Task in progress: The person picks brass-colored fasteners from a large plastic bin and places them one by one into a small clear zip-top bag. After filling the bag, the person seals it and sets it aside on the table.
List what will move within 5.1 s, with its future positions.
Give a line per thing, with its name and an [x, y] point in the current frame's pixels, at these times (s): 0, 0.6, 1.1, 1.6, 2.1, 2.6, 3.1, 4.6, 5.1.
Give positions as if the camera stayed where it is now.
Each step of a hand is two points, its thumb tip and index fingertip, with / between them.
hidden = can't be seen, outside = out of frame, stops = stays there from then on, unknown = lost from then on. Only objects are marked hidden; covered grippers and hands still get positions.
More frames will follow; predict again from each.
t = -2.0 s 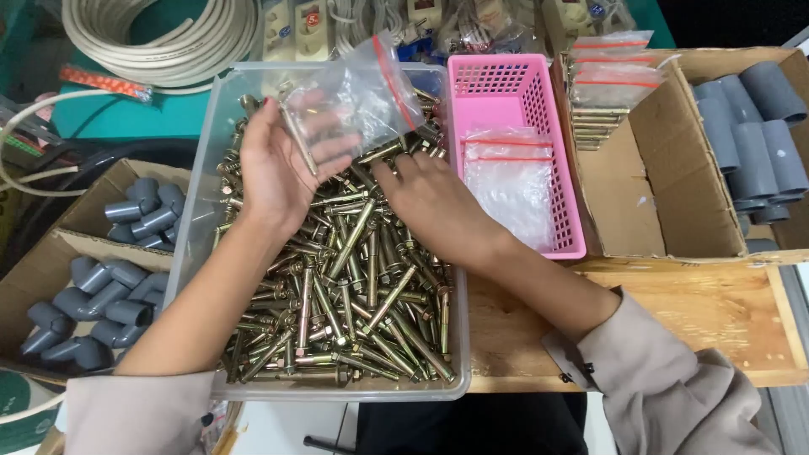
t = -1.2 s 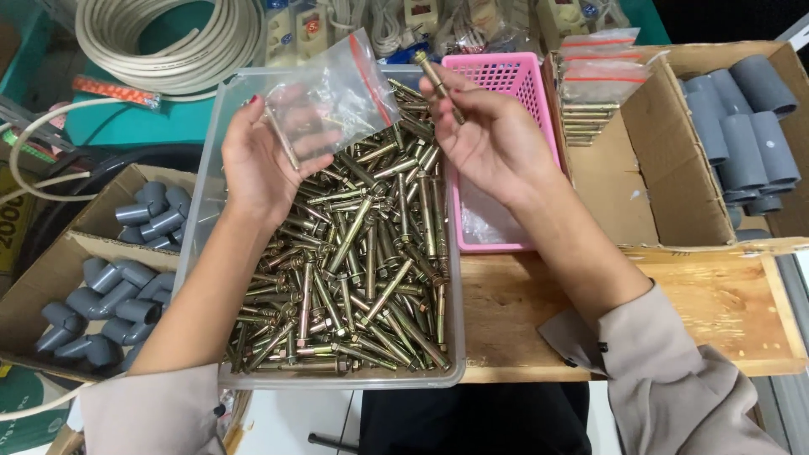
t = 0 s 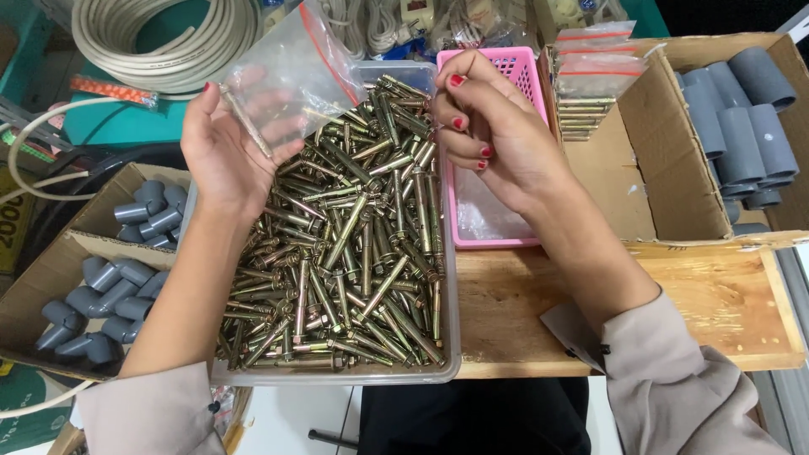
clear zip-top bag with red stripe: [291, 78] [290, 80] [292, 79] [299, 85] [300, 87] [301, 85] [305, 89] [331, 108] [336, 113]
brass anchor bolt: [453, 101] [475, 91] [457, 100] [443, 112] [448, 111] [466, 98] [473, 89] [433, 90] [423, 97]
left hand: [215, 87]/[267, 70] [213, 87]/[268, 70] [215, 88]/[268, 71] [222, 89]/[279, 75] [222, 89]/[280, 77] [222, 88]/[279, 74] [230, 90]/[286, 81] [292, 110]/[308, 93] [307, 122]/[298, 89]
right hand: [447, 85]/[446, 87] [456, 75]/[477, 78] [445, 81]/[444, 94] [439, 89]/[425, 107] [440, 86]/[435, 98] [466, 73]/[454, 92] [483, 63]/[462, 64] [456, 72]/[467, 54] [450, 84]/[461, 66]

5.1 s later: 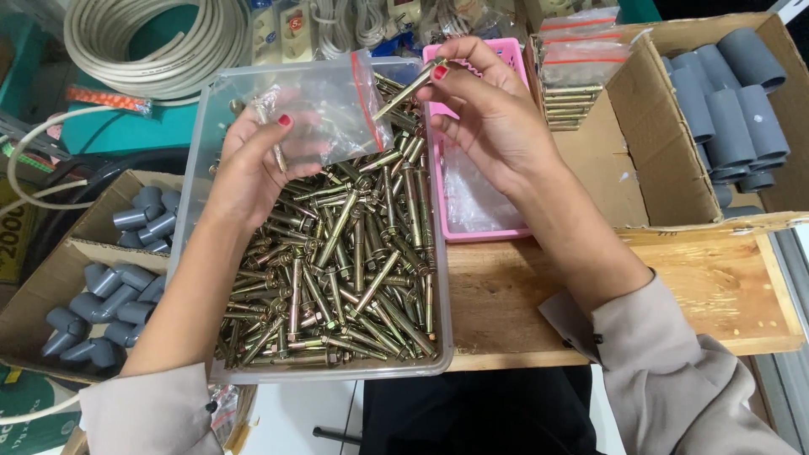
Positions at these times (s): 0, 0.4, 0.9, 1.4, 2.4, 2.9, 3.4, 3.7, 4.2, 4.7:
clear zip-top bag with red stripe: [324, 111] [346, 116] [346, 121] [362, 137] [369, 130] [406, 144] [409, 137] [359, 102] [330, 142] [316, 146]
brass anchor bolt: [406, 91] [391, 101] [376, 116] [390, 132] [388, 165] [417, 177] [406, 183] [317, 138] [307, 158] [299, 177]
left hand: [294, 121]/[285, 89] [328, 145]/[306, 109] [337, 146]/[308, 97] [358, 168]/[309, 87] [366, 171]/[361, 116] [375, 197]/[387, 162] [389, 202]/[401, 183] [312, 124]/[310, 124] [287, 113]/[290, 105] [256, 108]/[267, 105]
right hand: [432, 77]/[442, 58] [419, 93]/[431, 72] [405, 107]/[412, 85] [403, 108]/[416, 83] [413, 112]/[385, 105] [440, 100]/[410, 101] [447, 81]/[425, 86] [444, 75]/[428, 75] [379, 160]/[366, 148] [357, 164]/[336, 131]

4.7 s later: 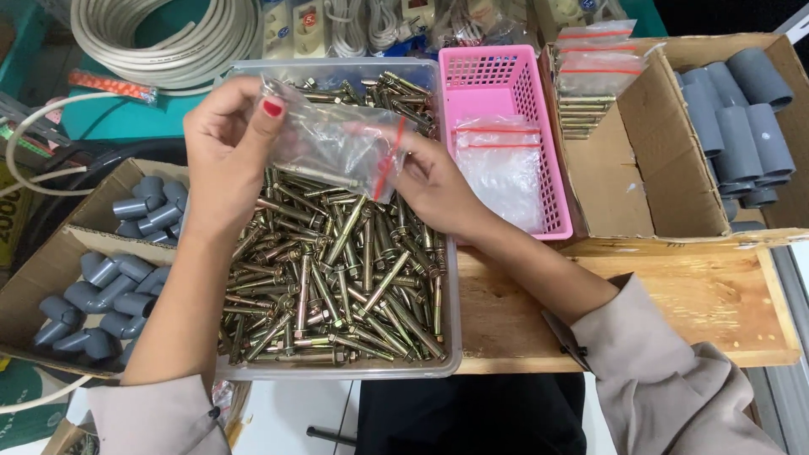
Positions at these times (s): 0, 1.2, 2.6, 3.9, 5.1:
clear zip-top bag with red stripe: [335, 144] [343, 150] [361, 150] [326, 242] [230, 266]
brass anchor bolt: [316, 174] [330, 173] [345, 133] [318, 285] [221, 321]
left hand: [280, 103]/[289, 100] [296, 108]/[304, 121] [344, 130]/[341, 135] [275, 271]/[317, 227] [175, 342]/[191, 287]
right hand: [373, 164]/[355, 130] [366, 194]/[366, 191] [368, 158]/[375, 146] [344, 251]/[319, 250] [335, 265]/[315, 258]

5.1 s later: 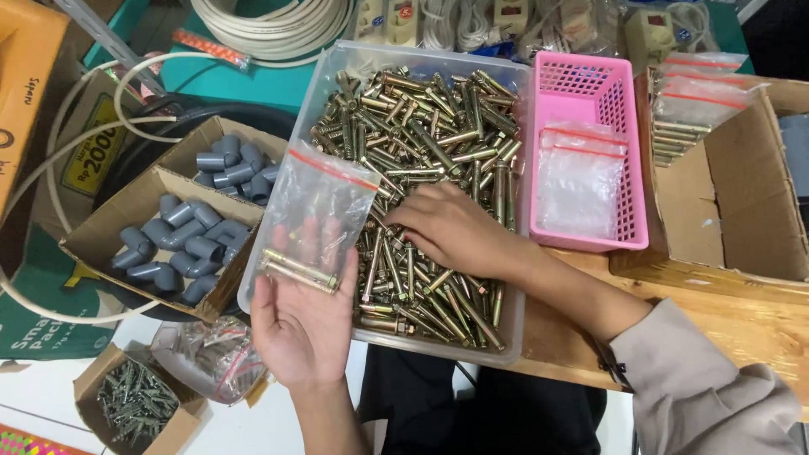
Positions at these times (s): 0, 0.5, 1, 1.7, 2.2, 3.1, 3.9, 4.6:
clear zip-top bag with red stripe: [317, 217] [335, 218] [365, 225] [421, 205] [408, 212] [380, 230] [399, 226] [403, 231]
brass anchor bolt: [301, 265] [310, 262] [325, 262] hidden hidden hidden hidden hidden
brass anchor bolt: hidden [410, 199] [476, 134] [462, 180] [444, 165] [405, 221] [422, 244] [409, 245]
left hand: [261, 276]/[280, 230] [262, 271]/[297, 220] [289, 258]/[327, 216] [398, 234]/[377, 192] [383, 236]/[370, 219] [369, 235]/[362, 206] [376, 226]/[379, 209] [373, 232]/[381, 214]
right hand: [403, 237]/[385, 227] [421, 190]/[409, 188] [501, 114]/[494, 111] [483, 181]/[470, 165] [483, 173]/[480, 162] [418, 234]/[412, 224] [444, 233]/[426, 243] [451, 258]/[428, 244]

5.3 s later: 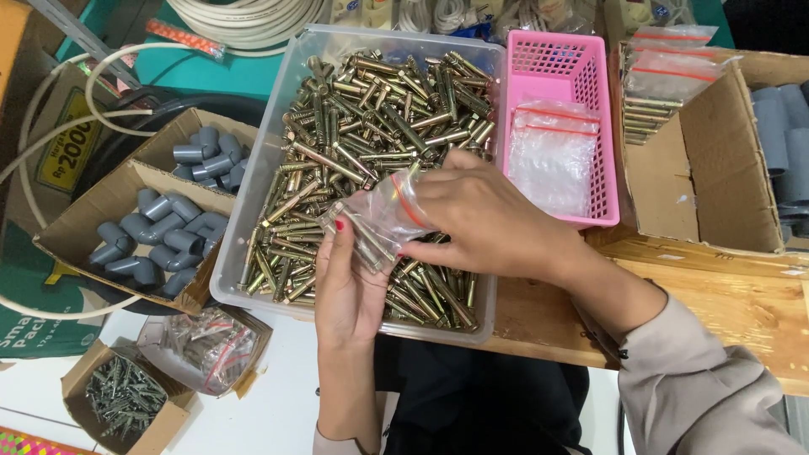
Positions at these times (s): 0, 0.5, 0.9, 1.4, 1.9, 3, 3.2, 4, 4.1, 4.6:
clear zip-top bag with red stripe: [377, 220] [374, 192] [316, 189] [317, 188] [352, 184] [397, 196] [387, 210] [358, 233] [350, 231] [346, 228]
brass anchor bolt: [369, 233] [356, 228] [317, 228] [317, 227] [341, 226] hidden hidden hidden hidden hidden
brass anchor bolt: hidden hidden hidden [407, 208] [424, 139] [420, 166] [408, 198] [373, 227] [365, 226] [363, 226]
left hand: [344, 222]/[362, 206] [341, 226]/[348, 204] [290, 243]/[305, 205] [289, 248]/[302, 205] [305, 235]/[328, 203] [361, 229]/[361, 201] [371, 231]/[358, 205] [350, 229]/[351, 209] [344, 222]/[346, 206] [328, 221]/[337, 201]
right hand: [397, 246]/[425, 235] [440, 152]/[423, 143] [443, 184]/[417, 174] [407, 213]/[390, 198] [434, 119]/[437, 105] [444, 157]/[446, 133] [433, 182]/[431, 174] [387, 231]/[407, 240] [380, 234]/[398, 239] [398, 227]/[363, 219]

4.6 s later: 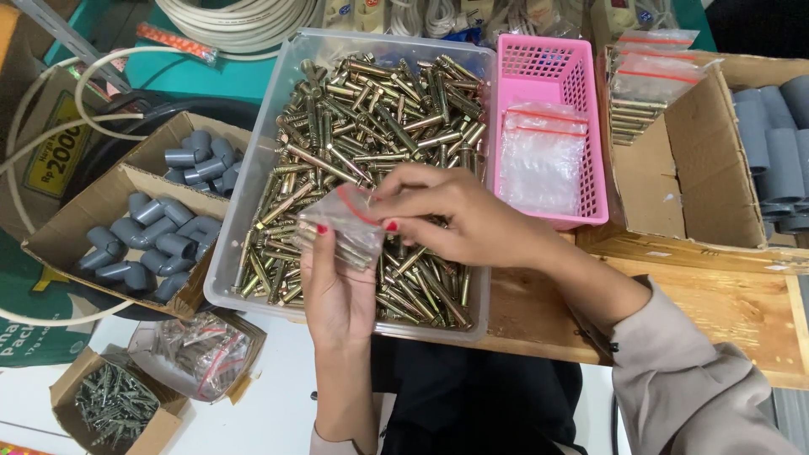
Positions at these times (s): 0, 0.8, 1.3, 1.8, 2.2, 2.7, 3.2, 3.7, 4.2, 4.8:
clear zip-top bag with red stripe: [341, 227] [345, 235] [376, 214] [377, 207] [377, 196] [332, 178] [339, 179] [340, 180] [339, 181] [371, 181]
brass anchor bolt: [359, 224] [356, 224] [373, 219] [369, 225] [368, 226] [326, 210] [332, 211] [333, 211] [332, 212] [357, 212]
brass anchor bolt: hidden hidden hidden hidden hidden hidden hidden hidden [418, 170] [465, 107]
left hand: [323, 221]/[332, 201] [333, 226]/[339, 211] [344, 221]/[361, 204] [349, 220]/[360, 203] [349, 231]/[361, 202] [297, 234]/[310, 198] [298, 237]/[313, 195] [297, 240]/[316, 196] [298, 241]/[316, 198] [322, 230]/[341, 191]
right hand: [393, 225]/[359, 217] [389, 243]/[376, 235] [422, 214]/[392, 217] [417, 216]/[394, 222] [416, 197]/[398, 203] [428, 162]/[410, 155] [432, 187]/[414, 168] [424, 194]/[409, 173] [423, 187]/[412, 174] [482, 96]/[477, 88]

